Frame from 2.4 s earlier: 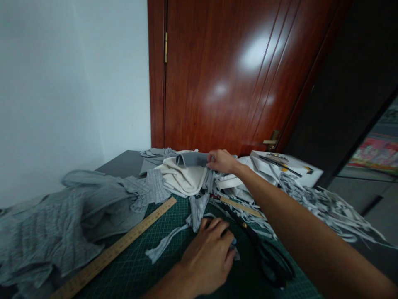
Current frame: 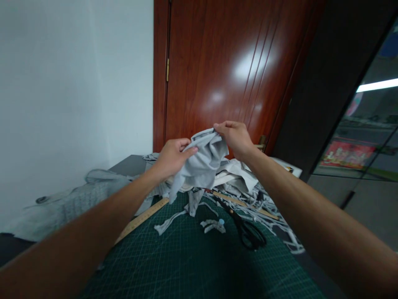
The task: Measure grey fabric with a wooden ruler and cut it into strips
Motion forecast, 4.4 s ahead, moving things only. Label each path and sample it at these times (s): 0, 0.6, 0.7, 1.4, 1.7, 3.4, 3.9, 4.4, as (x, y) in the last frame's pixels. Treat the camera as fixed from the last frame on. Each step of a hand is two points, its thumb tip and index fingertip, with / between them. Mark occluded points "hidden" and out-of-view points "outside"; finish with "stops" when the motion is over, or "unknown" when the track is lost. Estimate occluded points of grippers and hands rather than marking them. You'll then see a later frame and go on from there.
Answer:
large light grey fabric: (200, 162) (199, 171) (200, 173) (209, 145) (193, 145) (167, 265) (102, 204) (52, 156)
black scissors: (244, 227) (244, 227) (244, 227) (244, 227) (244, 227) (244, 227) (242, 214) (257, 226)
crumpled grey fabric scrap: (195, 200) (195, 200) (195, 200) (195, 200) (195, 200) (195, 200) (195, 200) (176, 205)
left hand: (199, 149)/(198, 150) (179, 113)/(177, 118) (177, 116)/(176, 120) (160, 85)/(152, 81) (156, 62)/(147, 49) (176, 147)/(164, 147) unknown
right hand: (213, 125)/(218, 133) (228, 137)/(233, 133) (232, 135)/(239, 135) (261, 118)/(269, 121) (272, 97)/(277, 100) (212, 175)/(208, 162) (251, 224)/(247, 217) (178, 212)/(179, 202)

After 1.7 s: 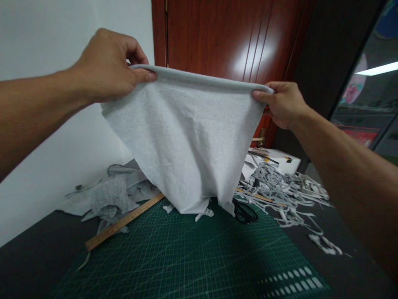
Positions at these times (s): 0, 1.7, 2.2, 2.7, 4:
large light grey fabric: (187, 137) (170, 212) (127, 178) (92, 149) (149, 169)
black scissors: (243, 211) (243, 211) (237, 197) (233, 196) (233, 196)
curled grey fabric scrap: (205, 213) (205, 213) (205, 213) (205, 213) (235, 210)
crumpled grey fabric scrap: (195, 188) (195, 188) (195, 188) (180, 192) hidden
left hand: (155, 78)/(149, 70) (175, 140)/(166, 140) unknown
right hand: (251, 94)/(254, 97) (205, 161)/(202, 151) (244, 205)/(241, 200) (182, 196)/(183, 189) (242, 205)/(239, 212)

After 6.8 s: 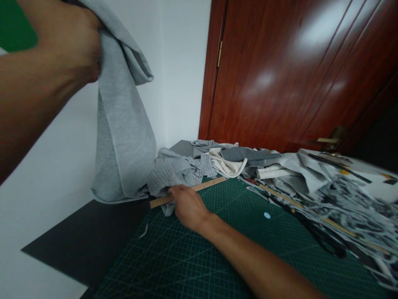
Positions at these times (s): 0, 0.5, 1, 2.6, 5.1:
large light grey fabric: hidden hidden (234, 167) (267, 154) (258, 242)
right hand: (179, 202)/(168, 198) (162, 239)/(167, 229) (361, 196)/(369, 204) outside (282, 210)/(271, 209)

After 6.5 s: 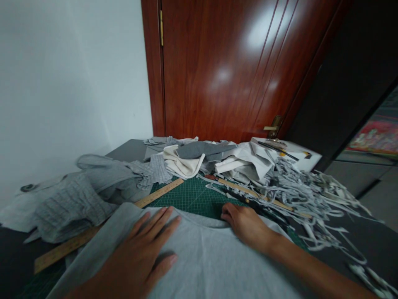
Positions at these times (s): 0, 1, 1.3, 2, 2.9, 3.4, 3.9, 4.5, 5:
large light grey fabric: (199, 262) (200, 242) (199, 250) (198, 245) (201, 272) (207, 247) (208, 243) hidden hidden
black scissors: (269, 213) hidden hidden hidden hidden (259, 193) (255, 192) (256, 187) hidden
left hand: (172, 256)/(184, 222) (182, 211)/(181, 188) (182, 211)/(181, 188) (178, 208)/(179, 186) (205, 215)/(204, 194) (197, 214)/(198, 195) (198, 213)/(197, 195) unknown
right hand: (223, 214)/(222, 216) (222, 178)/(224, 172) (223, 188)/(220, 188) (234, 195)/(229, 194) (240, 220)/(232, 215) (255, 189)/(257, 185) (254, 200)/(256, 195) (257, 191)/(264, 191) (247, 186)/(253, 189)

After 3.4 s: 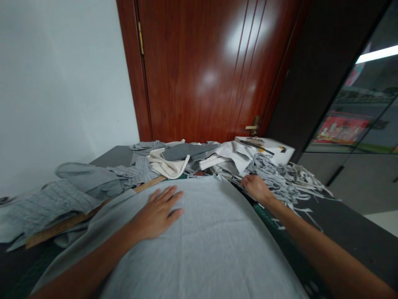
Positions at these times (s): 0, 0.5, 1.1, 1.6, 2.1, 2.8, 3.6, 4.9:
large light grey fabric: (193, 241) (192, 237) hidden hidden (191, 235) (191, 236) (197, 229) (187, 235)
right hand: (236, 183)/(238, 180) (235, 193)/(237, 189) (238, 185)/(245, 185) (228, 181)/(234, 184) (224, 182)/(226, 180) (216, 189)/(216, 187) (210, 182)/(211, 180) (222, 179)/(225, 175)

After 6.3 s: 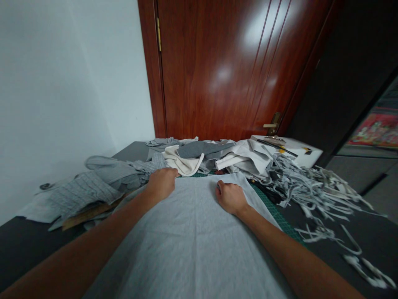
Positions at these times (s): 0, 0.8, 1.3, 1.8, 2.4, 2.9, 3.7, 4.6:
long wooden ruler: (106, 207) (144, 229) (174, 247) (186, 241) (193, 239) (196, 234) stops

